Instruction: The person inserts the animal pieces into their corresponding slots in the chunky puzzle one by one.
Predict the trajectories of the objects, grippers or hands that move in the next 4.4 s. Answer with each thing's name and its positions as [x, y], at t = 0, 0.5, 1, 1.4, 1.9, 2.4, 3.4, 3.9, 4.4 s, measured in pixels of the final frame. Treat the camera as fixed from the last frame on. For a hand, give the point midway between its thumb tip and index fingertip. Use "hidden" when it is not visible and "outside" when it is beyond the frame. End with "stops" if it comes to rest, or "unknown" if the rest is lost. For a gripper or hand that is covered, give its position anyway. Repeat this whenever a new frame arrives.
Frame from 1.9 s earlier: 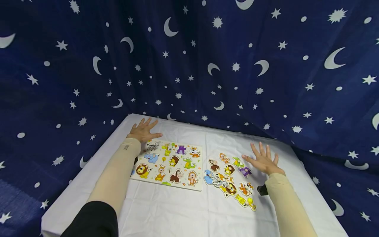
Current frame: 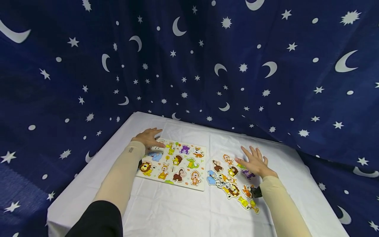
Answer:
right hand: [244, 154] [241, 156] [237, 156] [236, 156] [232, 157] [230, 160] [226, 162] [222, 165] [221, 168]

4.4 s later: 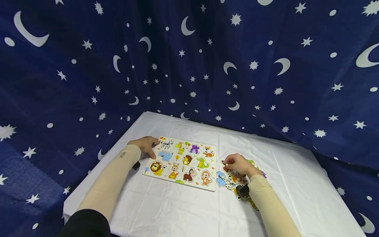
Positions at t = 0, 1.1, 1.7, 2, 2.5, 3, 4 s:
brown gorilla puzzle piece: [226, 167] [225, 167] [221, 167] [219, 167] [213, 168] [208, 167] [201, 170]
right hand: [230, 168] [230, 167] [225, 167] [223, 166] [217, 166] [213, 167] [205, 169]

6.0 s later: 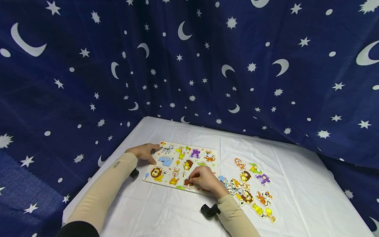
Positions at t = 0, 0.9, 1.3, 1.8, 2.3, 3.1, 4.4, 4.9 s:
right hand: [193, 182] [193, 182] [194, 182] [197, 182] [205, 180] [220, 176] [249, 176] [253, 174]

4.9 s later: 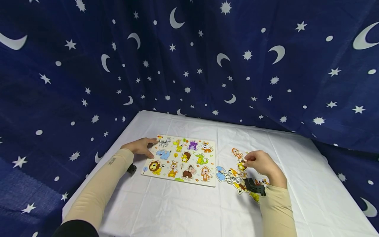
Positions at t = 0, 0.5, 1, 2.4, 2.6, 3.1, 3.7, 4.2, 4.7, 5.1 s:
brown and yellow hedgehog puzzle piece: [242, 165] [243, 166] [242, 166] [242, 166] [242, 166] [242, 165] [238, 162] [235, 158] [229, 157] [222, 160]
right hand: [251, 165] [251, 161] [251, 163] [248, 167] [248, 167] [248, 165] [244, 161] [240, 157] [234, 156] [226, 159]

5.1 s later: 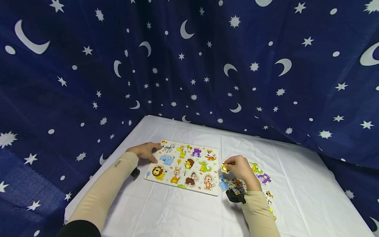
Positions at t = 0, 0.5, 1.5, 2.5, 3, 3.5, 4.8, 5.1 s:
brown and yellow hedgehog puzzle piece: [226, 168] [218, 168] [204, 167] [196, 165] [191, 163] stops
right hand: [230, 167] [223, 167] [208, 168] [199, 165] [196, 162] [194, 163] stops

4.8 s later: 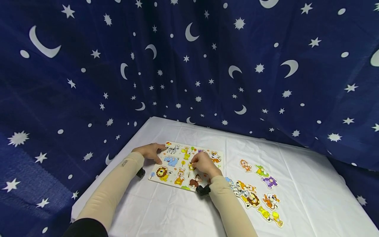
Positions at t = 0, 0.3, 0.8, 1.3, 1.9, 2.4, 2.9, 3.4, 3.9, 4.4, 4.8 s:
right hand: [196, 166] [196, 166] [197, 167] [203, 167] [213, 172] [225, 180] [236, 187] [242, 191] stops

